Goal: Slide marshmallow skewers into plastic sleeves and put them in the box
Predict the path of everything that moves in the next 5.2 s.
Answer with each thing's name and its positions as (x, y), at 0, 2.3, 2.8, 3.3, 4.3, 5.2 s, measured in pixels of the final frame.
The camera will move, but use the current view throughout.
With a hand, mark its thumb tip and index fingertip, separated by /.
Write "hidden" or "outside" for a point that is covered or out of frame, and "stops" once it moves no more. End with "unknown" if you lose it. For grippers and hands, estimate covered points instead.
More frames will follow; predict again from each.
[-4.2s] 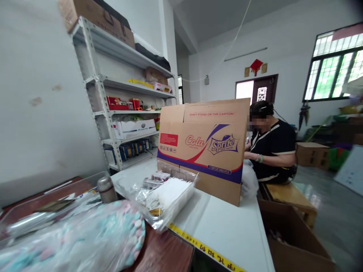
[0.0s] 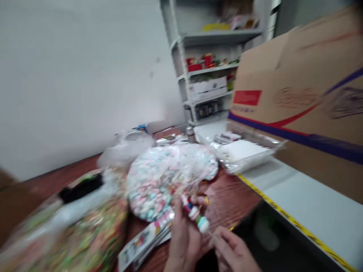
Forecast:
marshmallow skewer: hidden hidden hidden hidden (198, 206) (197, 197)
clear printed plastic sleeve: (183, 199) (184, 193) (184, 192) (187, 189) (185, 191) (195, 191)
left hand: (179, 197)/(187, 199) (186, 186)/(192, 192) (186, 186)/(196, 195) (189, 187)/(195, 186) (187, 183)/(190, 182) (197, 190)/(204, 193)

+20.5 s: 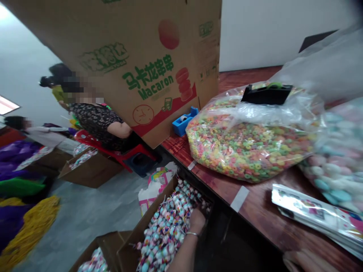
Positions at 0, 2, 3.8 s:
stack of printed plastic sleeves: (319, 218) (293, 205) hidden
left hand: (206, 210)/(203, 206) (324, 196)/(311, 182) outside

